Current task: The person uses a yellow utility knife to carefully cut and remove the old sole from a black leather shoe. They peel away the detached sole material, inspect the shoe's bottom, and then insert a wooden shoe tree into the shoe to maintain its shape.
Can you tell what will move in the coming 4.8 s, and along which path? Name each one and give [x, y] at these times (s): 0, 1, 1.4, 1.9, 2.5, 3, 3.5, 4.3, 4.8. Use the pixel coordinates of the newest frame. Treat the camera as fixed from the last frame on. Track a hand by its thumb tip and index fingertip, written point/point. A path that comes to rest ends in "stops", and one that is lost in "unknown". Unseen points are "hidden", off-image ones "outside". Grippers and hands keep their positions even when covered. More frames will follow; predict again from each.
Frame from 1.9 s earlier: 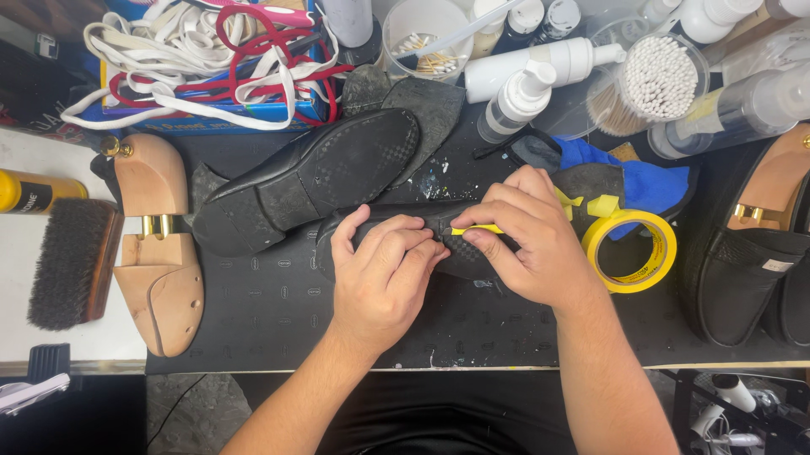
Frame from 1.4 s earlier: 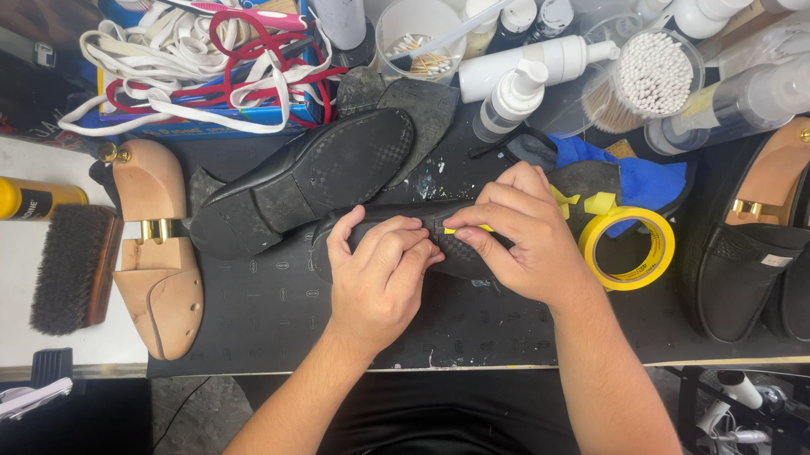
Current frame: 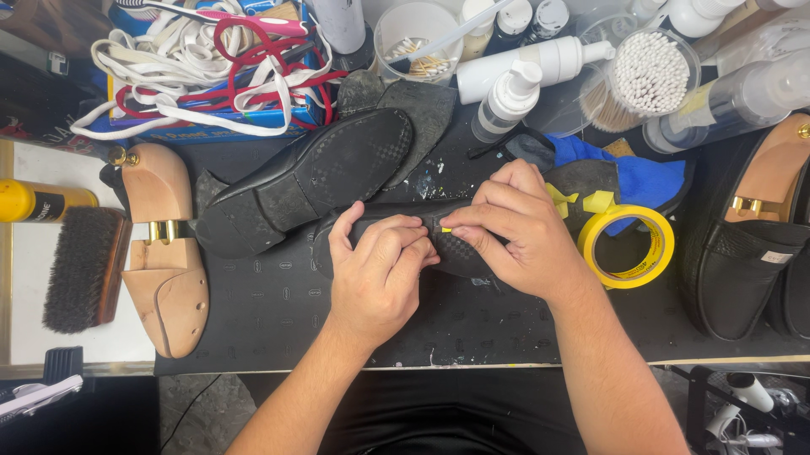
yellow utility knife: [451, 229] [450, 229] [453, 232] [450, 229] [452, 228] [451, 231] [478, 219] [487, 235] [481, 235]
left hand: [435, 250]/[429, 250] [432, 250]/[426, 252] [433, 253]/[427, 251] [435, 254]/[428, 250] [434, 257]/[428, 251] [433, 257]/[427, 256] [433, 251]/[429, 253] [426, 241]/[423, 238] [429, 246]/[412, 265]
right hand: [452, 237]/[448, 221] [454, 238]/[450, 220] [457, 242]/[451, 223] [453, 239]/[448, 221] [455, 238]/[450, 219] [455, 242]/[447, 224] [472, 223]/[474, 207] [472, 236]/[464, 221] [468, 239]/[458, 225]

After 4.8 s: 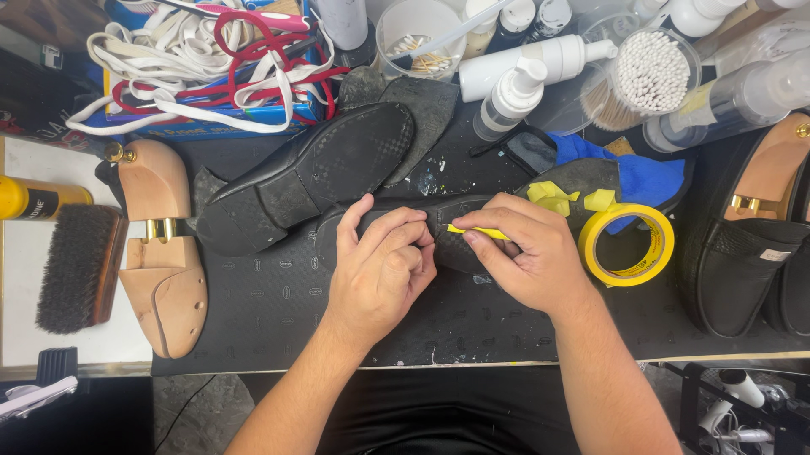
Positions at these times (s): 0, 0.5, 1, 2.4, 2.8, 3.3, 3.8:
left hand: [431, 241]/[415, 260] [435, 249]/[418, 265] [437, 252]/[415, 270] stops

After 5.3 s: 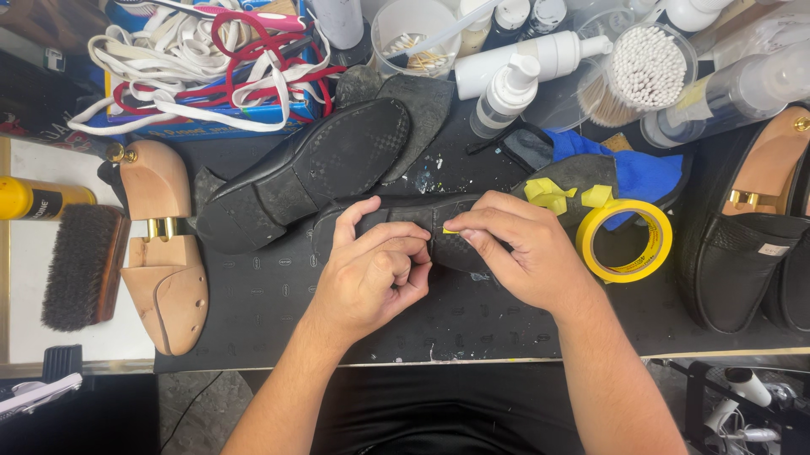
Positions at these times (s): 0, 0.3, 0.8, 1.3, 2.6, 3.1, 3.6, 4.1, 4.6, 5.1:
yellow utility knife: [453, 231] [488, 223] [492, 208] [483, 230] stops
left hand: [429, 259]/[400, 275] [429, 246]/[404, 268] [436, 236]/[433, 225] [436, 247]/[426, 243] [438, 249]/[429, 246] [438, 250]/[428, 247] stops
right hand: [466, 234]/[452, 225] [473, 225]/[461, 215] [479, 212]/[470, 196] [466, 233]/[457, 221] stops

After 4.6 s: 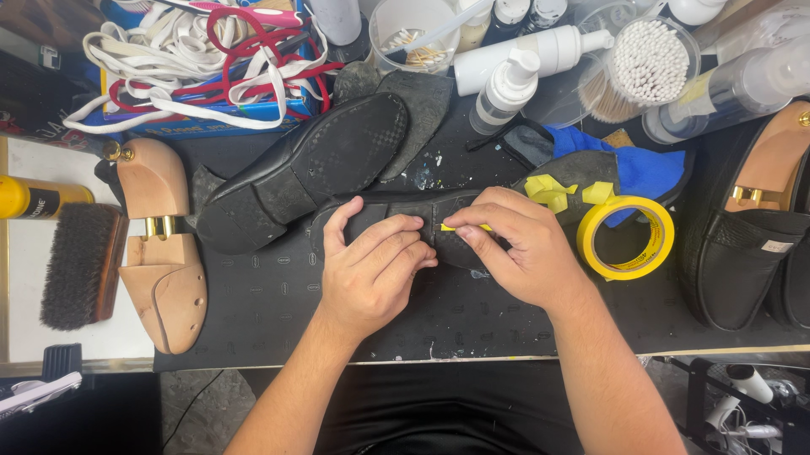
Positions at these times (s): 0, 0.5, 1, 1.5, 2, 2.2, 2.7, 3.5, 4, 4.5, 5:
yellow utility knife: [481, 227] [480, 227] [480, 227] [482, 227] [482, 227] [480, 227] [482, 227] [454, 233] [479, 229] stops

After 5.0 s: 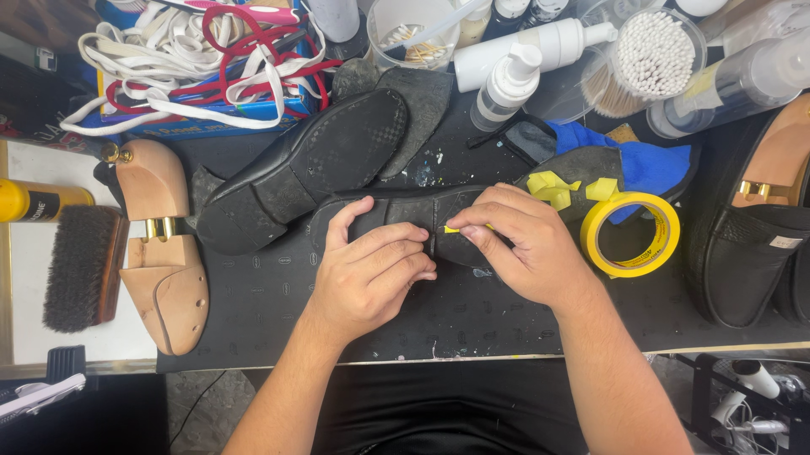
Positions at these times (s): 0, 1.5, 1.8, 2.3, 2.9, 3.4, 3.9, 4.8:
yellow utility knife: [483, 227] [483, 227] [481, 227] [479, 228] [450, 231] [452, 231] [505, 213] [489, 241]
left hand: [434, 268]/[424, 266] [433, 274]/[422, 274] [434, 274]/[423, 271] [434, 275]/[422, 273] [433, 276]/[422, 274] [432, 277]/[422, 275] [441, 248]/[436, 220] [429, 260]/[430, 258]
right hand: [464, 231]/[457, 223] [464, 230]/[458, 223] [461, 231]/[454, 223] [460, 231]/[453, 223] [461, 234]/[454, 224] [463, 233]/[455, 227] [503, 215]/[504, 197] [466, 244]/[458, 232]

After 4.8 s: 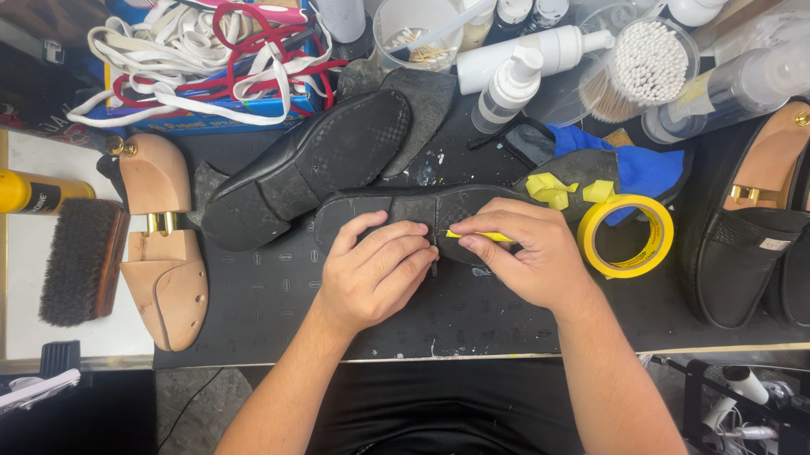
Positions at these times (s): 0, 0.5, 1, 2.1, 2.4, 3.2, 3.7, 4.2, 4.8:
yellow utility knife: [487, 236] [482, 235] [477, 236] [482, 235] [477, 237] [480, 235] [481, 235] [452, 238] [452, 238]
left hand: [429, 255]/[430, 252] [426, 256]/[430, 253] [425, 255]/[429, 252] [424, 260]/[428, 255] [424, 261]/[428, 256] [425, 268]/[428, 263] [424, 269]/[425, 266] stops

